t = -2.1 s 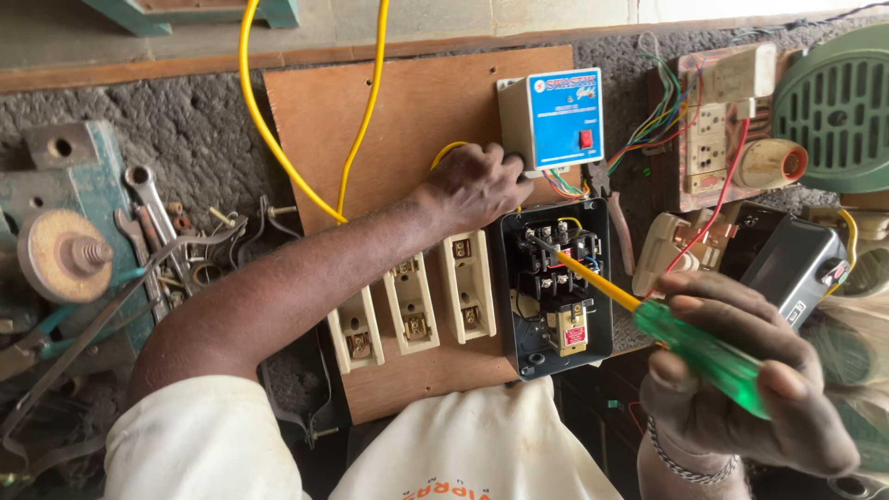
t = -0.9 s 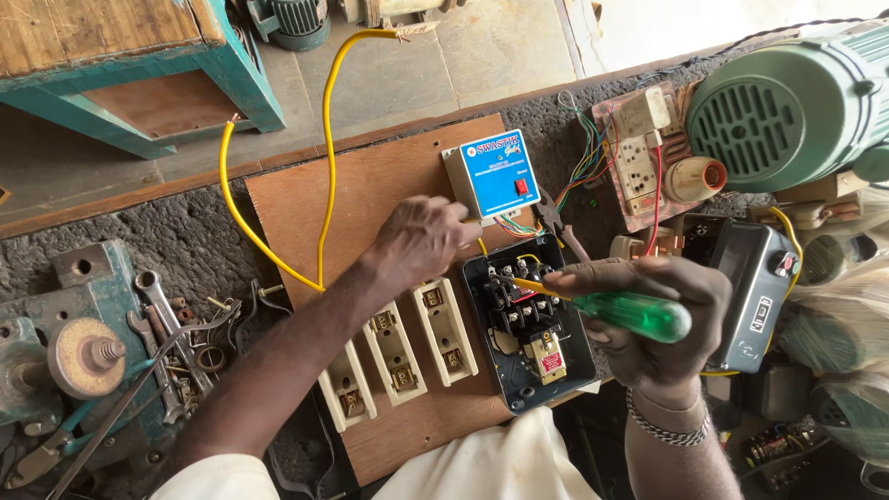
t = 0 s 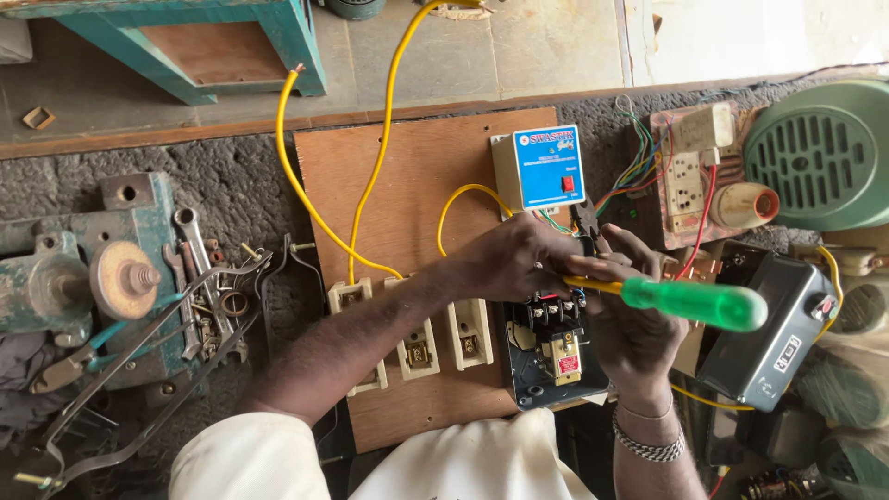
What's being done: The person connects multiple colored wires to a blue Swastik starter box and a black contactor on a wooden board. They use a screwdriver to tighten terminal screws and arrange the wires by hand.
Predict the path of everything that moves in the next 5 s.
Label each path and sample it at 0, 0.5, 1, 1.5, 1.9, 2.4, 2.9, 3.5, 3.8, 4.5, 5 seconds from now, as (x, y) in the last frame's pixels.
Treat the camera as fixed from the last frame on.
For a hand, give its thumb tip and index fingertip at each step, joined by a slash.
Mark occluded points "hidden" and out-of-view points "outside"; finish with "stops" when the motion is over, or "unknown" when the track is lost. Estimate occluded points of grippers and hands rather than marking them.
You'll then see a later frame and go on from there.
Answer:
green-handled screwdriver with yellow shaft: (653, 294) (642, 311) (691, 181) (590, 207) stops
short yellow wire: (469, 186) (469, 186) (515, 256) (482, 207) (469, 205) (462, 201) (457, 207) (515, 243) (518, 250) (517, 262) (477, 199)
left hand: (571, 293)/(576, 269) (555, 336)/(554, 311) (520, 260)/(516, 251) (529, 242)/(514, 255) (527, 239)/(512, 239) (517, 232)/(497, 234) (509, 241)/(493, 240) (507, 217)/(509, 223) (511, 238)/(494, 236) (506, 244)/(497, 235) (522, 316)/(530, 259)
right hand: (574, 292)/(591, 265) (552, 328)/(564, 308) (676, 267)/(681, 252) (614, 275)/(616, 240) (574, 282)/(578, 223) (554, 277)/(550, 230) (543, 287)/(542, 238) (547, 283)/(547, 236) (546, 286)/(543, 240) (538, 288)/(537, 245) (553, 269)/(551, 230)

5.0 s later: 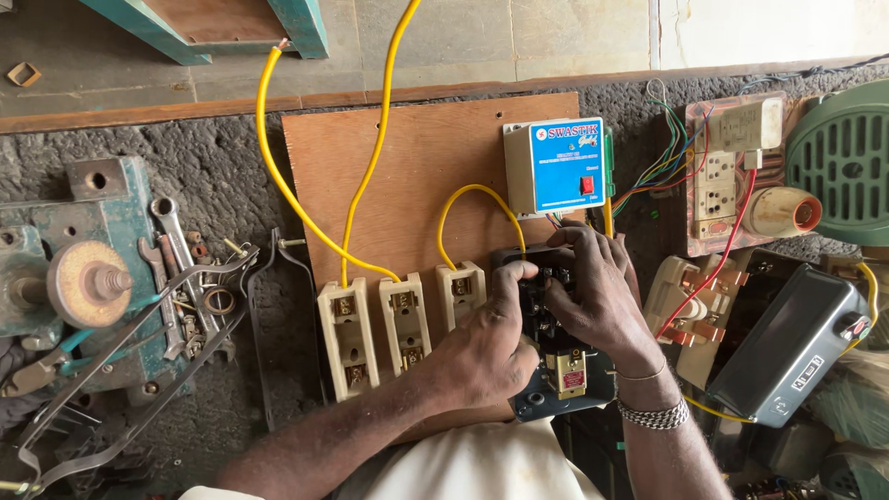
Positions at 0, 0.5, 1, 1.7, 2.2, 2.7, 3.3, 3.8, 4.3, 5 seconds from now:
left hand: (512, 347)/(527, 275) (560, 293)/(552, 217) (555, 270)/(547, 210) (582, 245)/(544, 212) (584, 240)/(540, 214) (513, 221)/(521, 205) (483, 212)/(522, 199) (490, 224)/(527, 205) (486, 228)/(503, 207) (451, 181)/(508, 186)
right hand: (556, 287)/(556, 237) (585, 265)/(579, 211) (602, 262)/(589, 211) (613, 276)/(591, 212) (619, 276)/(587, 209) (573, 280)/(558, 232) (558, 274)/(550, 239) (572, 267)/(562, 220) (529, 281)/(530, 229) (573, 285)/(557, 230)

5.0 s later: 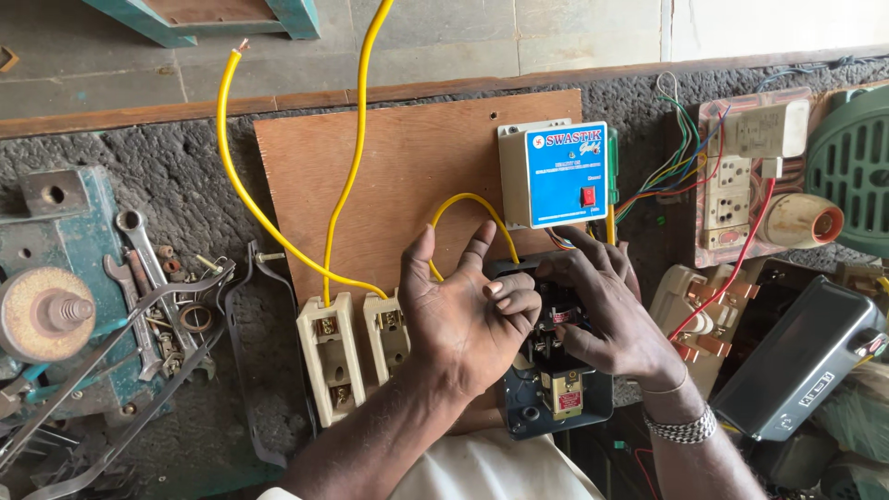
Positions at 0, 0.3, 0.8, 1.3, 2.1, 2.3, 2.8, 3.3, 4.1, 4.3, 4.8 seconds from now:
short yellow wire: (467, 196) (467, 196) (467, 196) (467, 196) (467, 196) (467, 196) (510, 258) (497, 263) (505, 268) (501, 271) (502, 280)
left hand: (425, 226)/(492, 226) (434, 241)/(510, 235) (526, 288)/(515, 259) (557, 327)/(514, 273) (431, 322)/(459, 163) (558, 314)/(541, 225) (498, 250)/(492, 260) (483, 253)/(458, 256) (487, 262)/(488, 268) (485, 264)/(482, 271) (477, 265)/(472, 281)
right hand: (563, 340)/(548, 269) (561, 347)/(543, 277) (577, 339)/(553, 275) (556, 352)/(543, 280) (591, 369)/(571, 276) (585, 369)/(563, 288) (520, 349)/(517, 319) (497, 341)/(501, 327) (533, 325)/(539, 322) (525, 324)/(537, 320) (506, 333)/(510, 324)

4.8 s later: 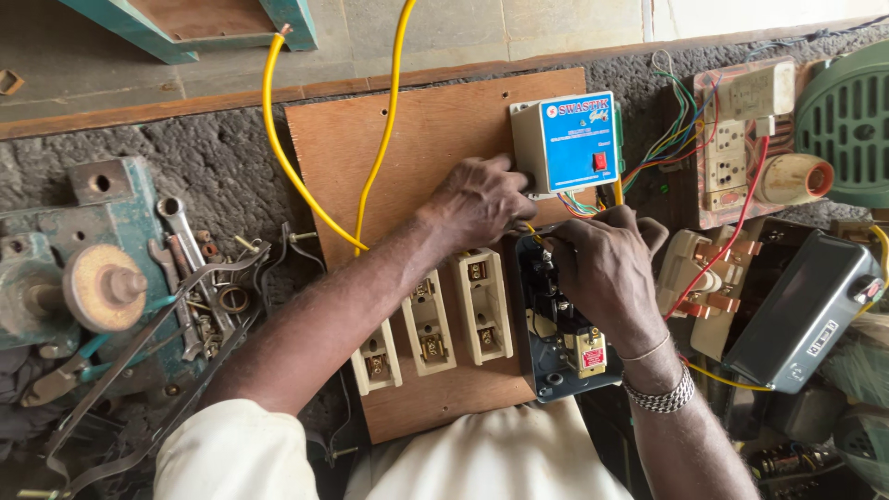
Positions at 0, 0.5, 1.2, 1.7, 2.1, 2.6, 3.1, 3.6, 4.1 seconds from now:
short yellow wire: (529, 229) (529, 235) (444, 194) (446, 193) (454, 191) (481, 206) (573, 274) (545, 234) (516, 192)
left hand: (515, 199)/(510, 216) (510, 205)/(497, 221) (537, 253)/(518, 234) (534, 243)/(518, 233) (547, 240)/(526, 228) (566, 260)/(588, 256) (575, 288)/(588, 268) (580, 249)/(573, 258) (591, 249)/(596, 248)
right hand: (552, 244)/(555, 237) (536, 268)/(546, 254) (548, 247)/(531, 238) (504, 302)/(534, 245) (489, 312)/(537, 248) (511, 338)/(577, 254) (675, 376)/(686, 342) (664, 311)/(673, 283) (590, 299)/(598, 264)

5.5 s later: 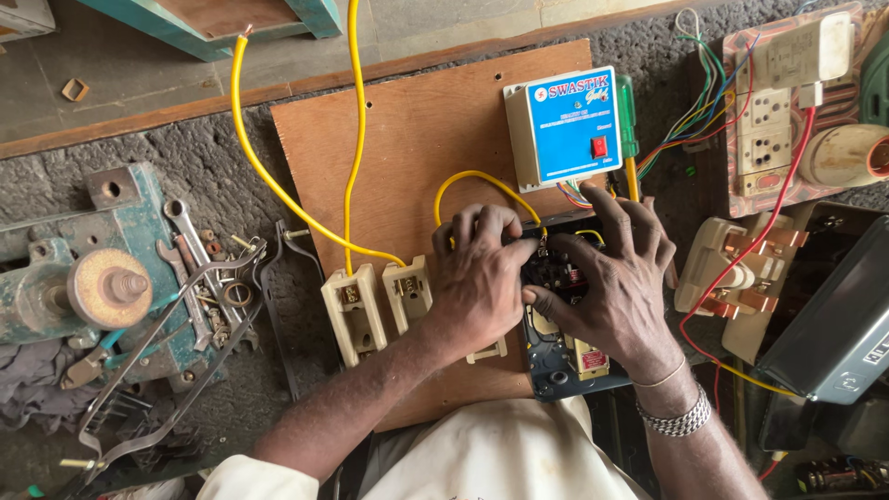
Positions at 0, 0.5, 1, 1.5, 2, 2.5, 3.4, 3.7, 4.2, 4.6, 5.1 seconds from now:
short yellow wire: (474, 174) (476, 177) (474, 174) (464, 175) (460, 177) (455, 177) (455, 177) (456, 176) stops
left hand: (526, 288)/(528, 253) (528, 269)/(534, 255) (525, 264)/(533, 245) (517, 274)/(519, 256) (511, 276)/(520, 259) (507, 280)/(516, 261) (504, 264)/(515, 250) (512, 278)/(520, 249) stops

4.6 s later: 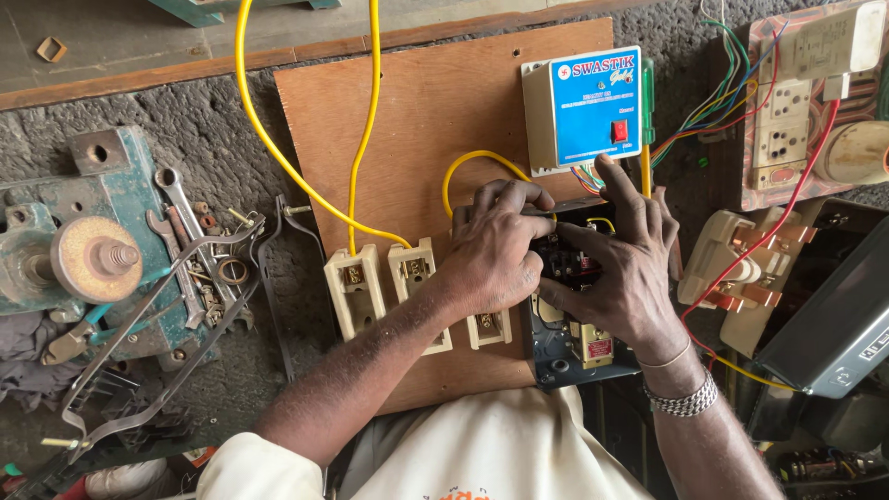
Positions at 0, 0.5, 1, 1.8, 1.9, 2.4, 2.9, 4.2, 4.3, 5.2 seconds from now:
short yellow wire: (479, 154) (480, 154) (476, 149) (517, 181) (515, 184) (491, 200) (484, 205) (467, 208) (472, 206) (506, 193)
left hand: (521, 260)/(551, 235) (524, 264)/(550, 240) (515, 243)/(540, 227) (486, 160)/(490, 167) (492, 155)/(489, 161) (468, 161)/(468, 162) (465, 181)/(464, 171) (456, 183)/(453, 175) (463, 176)/(458, 180) (496, 188)/(510, 180)
right hand: (539, 288)/(555, 231) (542, 292)/(557, 235) (536, 270)/(557, 215) (557, 237)/(543, 211) (552, 243)/(539, 212) (501, 231)/(506, 207) (507, 242)/(505, 220) (471, 243)/(470, 235) (490, 247)/(493, 240) (557, 246)/(533, 222)

